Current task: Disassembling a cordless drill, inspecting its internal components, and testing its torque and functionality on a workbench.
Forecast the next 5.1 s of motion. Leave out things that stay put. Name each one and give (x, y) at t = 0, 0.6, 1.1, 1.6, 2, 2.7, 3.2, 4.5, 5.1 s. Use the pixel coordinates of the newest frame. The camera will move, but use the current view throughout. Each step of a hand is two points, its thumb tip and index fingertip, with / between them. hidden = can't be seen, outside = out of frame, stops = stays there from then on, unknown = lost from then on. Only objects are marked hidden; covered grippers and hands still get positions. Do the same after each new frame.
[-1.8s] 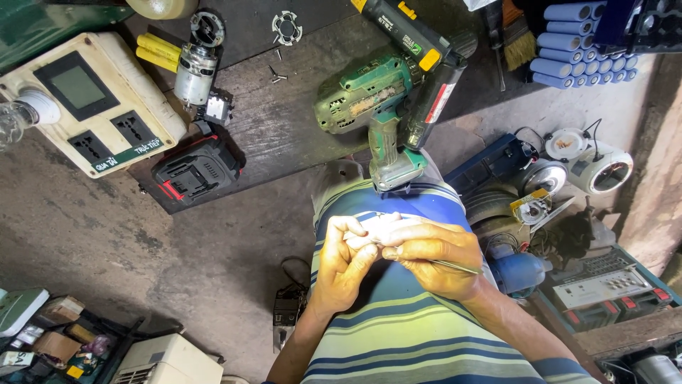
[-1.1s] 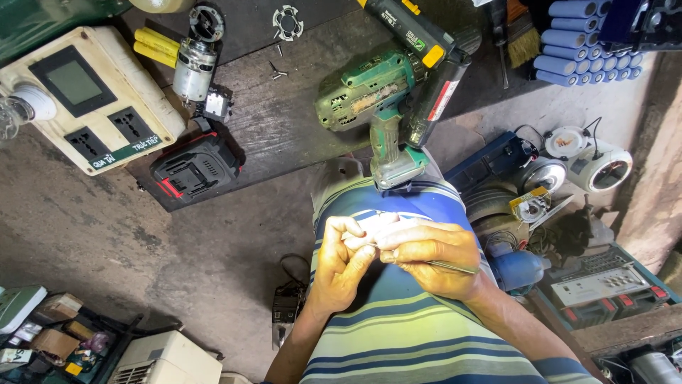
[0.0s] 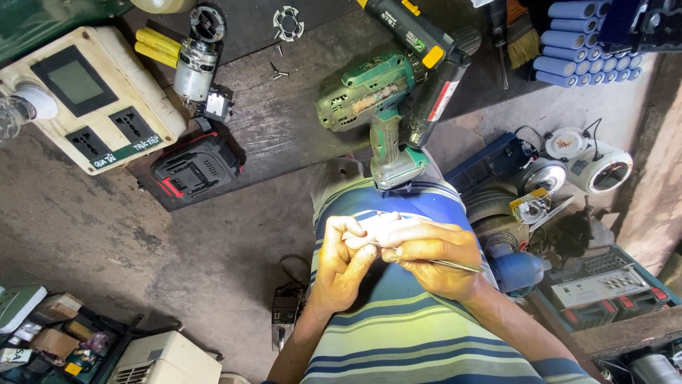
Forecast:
left hand: (370, 248)/(361, 240) (371, 249)/(362, 239) (364, 244)/(363, 229) (366, 242)/(362, 226) (363, 244)/(358, 228) (361, 245)/(356, 230) stops
right hand: (387, 263)/(394, 255) (388, 260)/(392, 256) (378, 255)/(389, 260) (374, 255)/(381, 263) (377, 255)/(386, 263) (378, 255)/(386, 261) (378, 258)/(385, 265) (380, 259)/(389, 261) (376, 257)/(386, 260)

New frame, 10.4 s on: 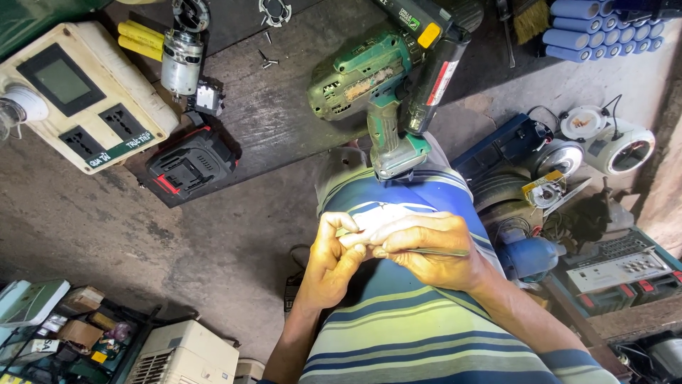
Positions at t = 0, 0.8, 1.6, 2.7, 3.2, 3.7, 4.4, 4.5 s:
green cordless drill: (372, 89) (372, 89) (372, 89) (372, 89) (372, 89) (374, 95) (363, 116) (360, 114)
black and yellow electric screwdriver: (418, 22) (418, 22) (418, 22) (418, 22) (418, 22) (419, 10) outside outside
metal tweezers: (421, 251) (451, 218) (390, 222) (470, 117) outside outside stops
left hand: (361, 247)/(356, 234) (357, 242)/(352, 229) (366, 245)/(368, 223) (323, 203)/(311, 190) (343, 172)/(358, 180) (410, 165)/(380, 140) (352, 194)/(334, 167) (344, 192)/(329, 168)
right hand: (370, 250)/(380, 251) (408, 226)/(427, 222) (375, 239)/(366, 222) (478, 145)/(472, 125) (508, 33)/(515, 22) (417, 60)/(450, 52) (466, 17)/outside (461, 69)/(485, 35)

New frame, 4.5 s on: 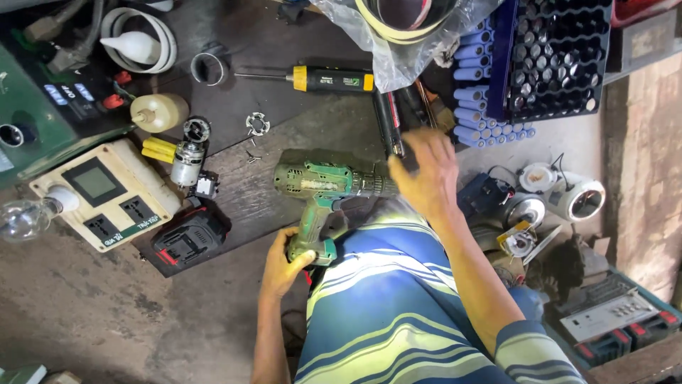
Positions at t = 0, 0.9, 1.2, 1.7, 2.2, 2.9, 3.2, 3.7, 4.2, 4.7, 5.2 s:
green cordless drill: (324, 191) (337, 198) (336, 201) (337, 200) (336, 200) (334, 203) (333, 204) (333, 204) (332, 204) (340, 205) (352, 220)
left hand: (315, 254)/(304, 234) (348, 219)/(357, 202) (349, 222)/(355, 221) (353, 221)/(356, 210) (356, 219)/(356, 210) (347, 225)/(348, 223) (348, 232)/(353, 218) (357, 228)/(356, 226) (357, 225)/(358, 221) (331, 226)/(345, 217) (328, 245)/(317, 222)
right hand: (390, 158)/(401, 137) (384, 167)/(372, 159) (383, 168)/(371, 160) (382, 168)/(369, 161) (382, 168)/(369, 161) (377, 170)/(363, 163) (378, 171)/(363, 165) (377, 171)/(363, 165) (376, 171)/(362, 163) (353, 250)/(370, 201) (364, 244)/(364, 208)

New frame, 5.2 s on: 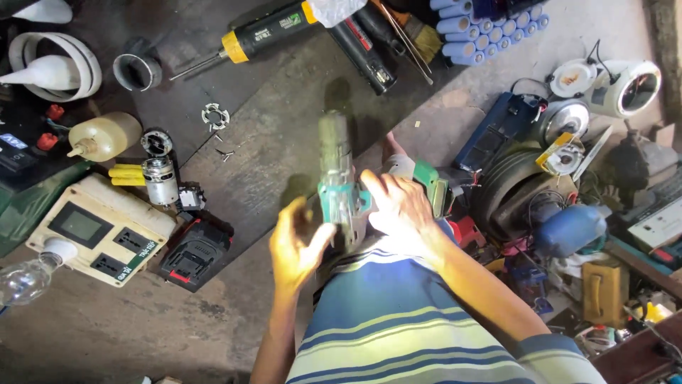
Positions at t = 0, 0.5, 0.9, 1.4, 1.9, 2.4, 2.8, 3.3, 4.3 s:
green cordless drill: (350, 194) (340, 232) (335, 239) (335, 241) (332, 243) (330, 246) stops
left hand: (331, 227)/(314, 206) (353, 239)/(333, 218) (352, 250)/(328, 227) (359, 253)/(326, 229) (350, 252)/(317, 225) (340, 252)/(313, 228) (340, 254)/(311, 231) (352, 250)/(311, 234) (351, 256)/(309, 232)
right hand: (375, 214)/(363, 177) (381, 227)/(353, 209) (365, 226)/(352, 221) (365, 230)/(344, 218) (369, 231)/(340, 215) (364, 230)/(336, 219) (363, 230)/(332, 219) (353, 237)/(331, 221) (348, 239)/(338, 231)

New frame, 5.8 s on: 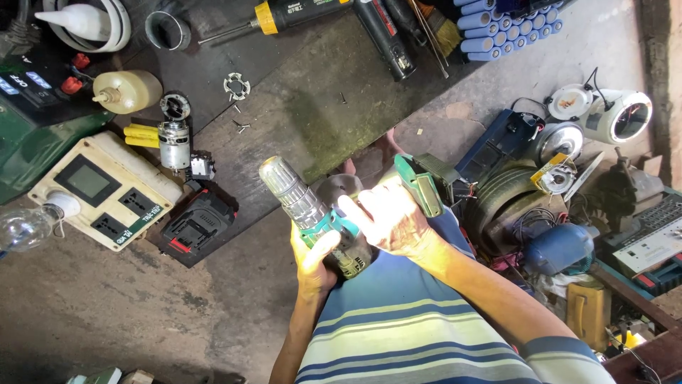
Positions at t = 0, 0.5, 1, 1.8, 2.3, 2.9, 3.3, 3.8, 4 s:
green cordless drill: (331, 222) (331, 221) (332, 220) (335, 213) (337, 214) (352, 215) (368, 209) (364, 209) (361, 207)
left hand: (342, 232)/(313, 198) (344, 233)/(306, 198) (348, 231)/(311, 200) (353, 222)/(316, 202) (356, 222)/(314, 202) (320, 220)/(324, 213) (352, 244)/(343, 230) (335, 244)/(338, 229) (353, 256)/(333, 231)
right hand: (363, 209)/(339, 194) (352, 210)/(338, 197) (357, 210)/(343, 197) (354, 204)/(347, 191) (353, 205)/(348, 192) (379, 195)/(360, 183) (396, 181)/(375, 165) (391, 186)/(383, 163) (392, 186)/(384, 162)

